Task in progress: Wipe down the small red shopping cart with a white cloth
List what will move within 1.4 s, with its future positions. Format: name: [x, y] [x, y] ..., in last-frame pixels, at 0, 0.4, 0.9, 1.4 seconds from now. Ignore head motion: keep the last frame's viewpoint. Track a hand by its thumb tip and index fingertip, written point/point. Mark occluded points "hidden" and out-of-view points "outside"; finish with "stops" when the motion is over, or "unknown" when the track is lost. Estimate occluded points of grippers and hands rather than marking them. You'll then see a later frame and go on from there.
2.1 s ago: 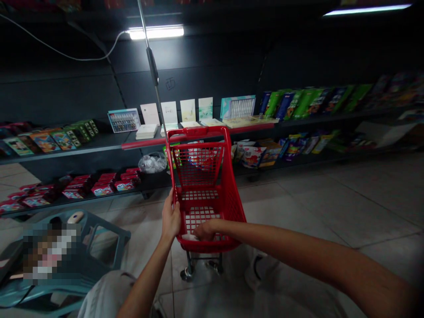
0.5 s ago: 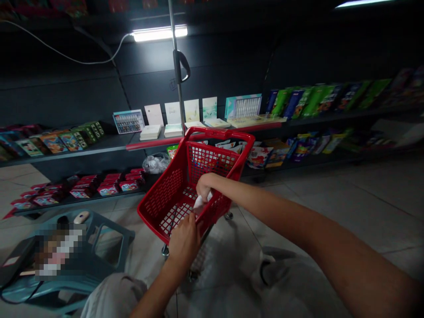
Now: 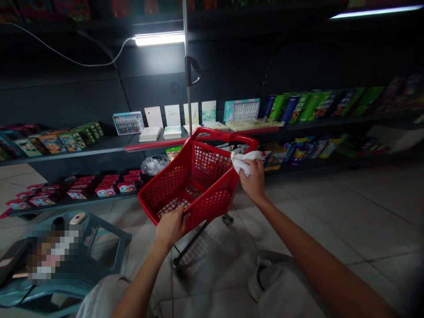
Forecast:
small red shopping cart: [197, 184] [202, 179] [205, 178] [207, 179]
white cloth: [243, 162] [222, 185] [196, 215] hidden
left hand: [188, 214]/[185, 216] [192, 208]/[187, 213] [184, 198]/[184, 213] [187, 200]/[185, 214]

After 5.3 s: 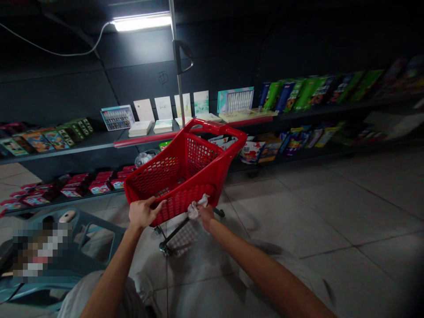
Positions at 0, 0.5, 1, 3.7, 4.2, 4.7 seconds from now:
small red shopping cart: [185, 174] [186, 178] [189, 186] [173, 170] [172, 177] [166, 181]
white cloth: [197, 208] [237, 175] [236, 161] [187, 201] [198, 190] [214, 165]
left hand: [160, 202]/[153, 208] [154, 202]/[149, 209] [140, 197]/[140, 202] [174, 204]/[175, 198] [154, 194]/[167, 199] [139, 196]/[145, 207]
right hand: [194, 202]/[198, 201] [240, 173]/[243, 168] [237, 167]/[236, 162] [199, 213]/[188, 204] [198, 200]/[185, 188] [215, 164]/[207, 155]

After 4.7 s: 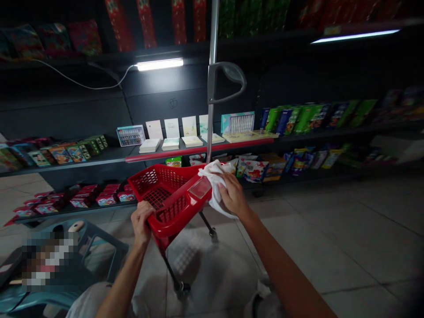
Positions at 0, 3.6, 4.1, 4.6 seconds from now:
small red shopping cart: [174, 196] [180, 190] [178, 195] [178, 198]
white cloth: [217, 184] [170, 217] [178, 207] [172, 195]
left hand: [149, 209]/[154, 220] [125, 206]/[133, 200] [164, 211]/[162, 204] [163, 214]/[159, 205]
right hand: [218, 183]/[211, 175] [172, 204]/[166, 207] [182, 200]/[178, 192] [180, 205]/[176, 195]

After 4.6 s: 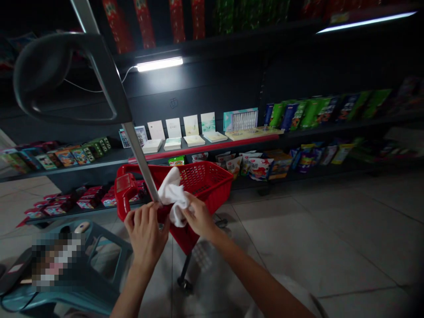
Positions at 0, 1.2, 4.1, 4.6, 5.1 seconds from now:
white cloth: [174, 195] [218, 199] hidden hidden [216, 201]
left hand: [165, 215]/[160, 206] [153, 212]/[154, 202] [159, 205]/[154, 199] [159, 206]/[154, 199] [154, 204]/[149, 199]
right hand: [182, 205]/[177, 195] [213, 199]/[215, 194] unknown

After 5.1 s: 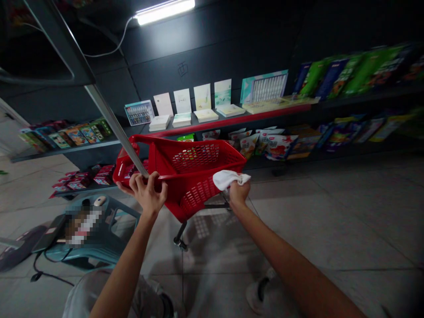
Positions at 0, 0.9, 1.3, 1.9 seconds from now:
small red shopping cart: [184, 175] [196, 178] [195, 174] [192, 169]
white cloth: [229, 179] [228, 185] [234, 189] [223, 194]
left hand: [164, 181]/[158, 176] [159, 182]/[154, 173] [153, 171]/[150, 161] [206, 181]/[207, 179]
right hand: [234, 179]/[235, 172] [235, 185]/[228, 178] [245, 187]/[237, 185] [234, 195]/[226, 190]

